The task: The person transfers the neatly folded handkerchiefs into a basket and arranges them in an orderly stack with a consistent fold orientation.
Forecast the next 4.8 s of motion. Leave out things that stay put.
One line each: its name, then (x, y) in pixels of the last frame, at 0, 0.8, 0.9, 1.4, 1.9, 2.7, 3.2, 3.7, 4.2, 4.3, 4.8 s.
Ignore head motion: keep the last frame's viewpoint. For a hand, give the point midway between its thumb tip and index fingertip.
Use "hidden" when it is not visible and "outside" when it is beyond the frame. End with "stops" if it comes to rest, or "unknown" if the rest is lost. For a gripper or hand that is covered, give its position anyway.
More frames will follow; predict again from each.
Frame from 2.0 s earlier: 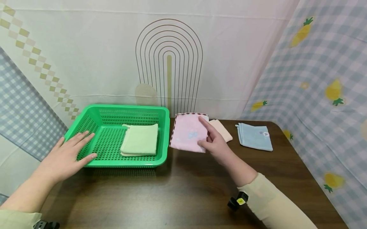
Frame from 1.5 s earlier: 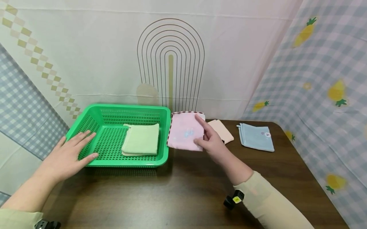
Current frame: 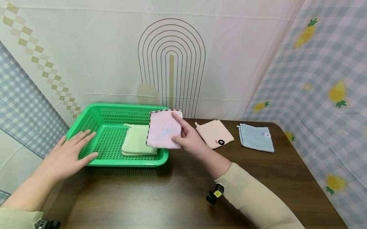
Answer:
pink handkerchief with striped trim: (165, 129) (153, 128) (152, 128) (144, 127) (139, 129) (133, 130) (134, 130) (137, 133) (138, 134) stops
right hand: (174, 126) (161, 125) (159, 124) (151, 123) (145, 124) (139, 124) (139, 125) (142, 126) (145, 128) stops

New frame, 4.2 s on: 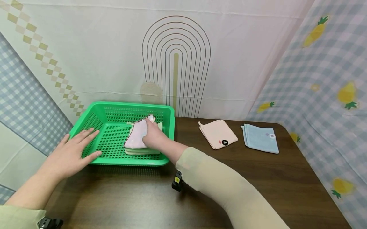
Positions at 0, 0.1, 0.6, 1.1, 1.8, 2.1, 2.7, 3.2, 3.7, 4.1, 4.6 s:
right hand: (148, 127) (149, 128) (146, 129) (146, 129) (143, 124) (140, 123) (139, 126) (143, 131) (145, 132) (148, 135) (154, 137)

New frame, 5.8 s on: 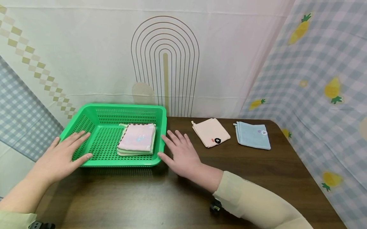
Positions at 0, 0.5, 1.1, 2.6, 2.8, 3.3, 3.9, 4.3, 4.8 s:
right hand: (162, 144) (169, 145) unknown

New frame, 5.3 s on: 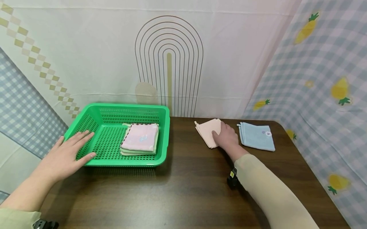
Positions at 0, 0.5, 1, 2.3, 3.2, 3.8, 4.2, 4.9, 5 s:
cream handkerchief with black patch: (214, 133) (213, 133) (213, 133) (214, 135) (215, 134) (215, 134) (214, 133) (210, 129) (209, 127)

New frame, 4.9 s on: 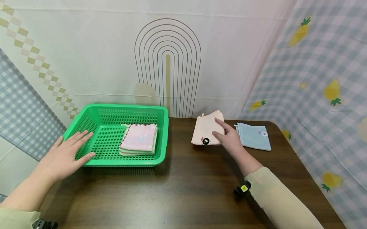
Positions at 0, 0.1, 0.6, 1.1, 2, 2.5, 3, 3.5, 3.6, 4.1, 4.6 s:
cream handkerchief with black patch: (208, 128) (207, 127) (202, 124) (196, 122) (182, 120) (170, 121) (158, 125) (149, 126) (147, 126) (139, 127) (136, 127)
right hand: (215, 124) (214, 123) (210, 120) (204, 118) (190, 117) (179, 118) (166, 121) (156, 122) (154, 122) (146, 122) (141, 122)

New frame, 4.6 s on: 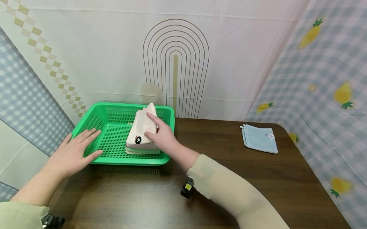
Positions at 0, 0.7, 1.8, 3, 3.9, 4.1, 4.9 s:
cream handkerchief with black patch: (143, 126) (140, 127) (141, 132) (143, 133) stops
right hand: (147, 122) (144, 122) (148, 127) (147, 130) (148, 128) (151, 128) (162, 131)

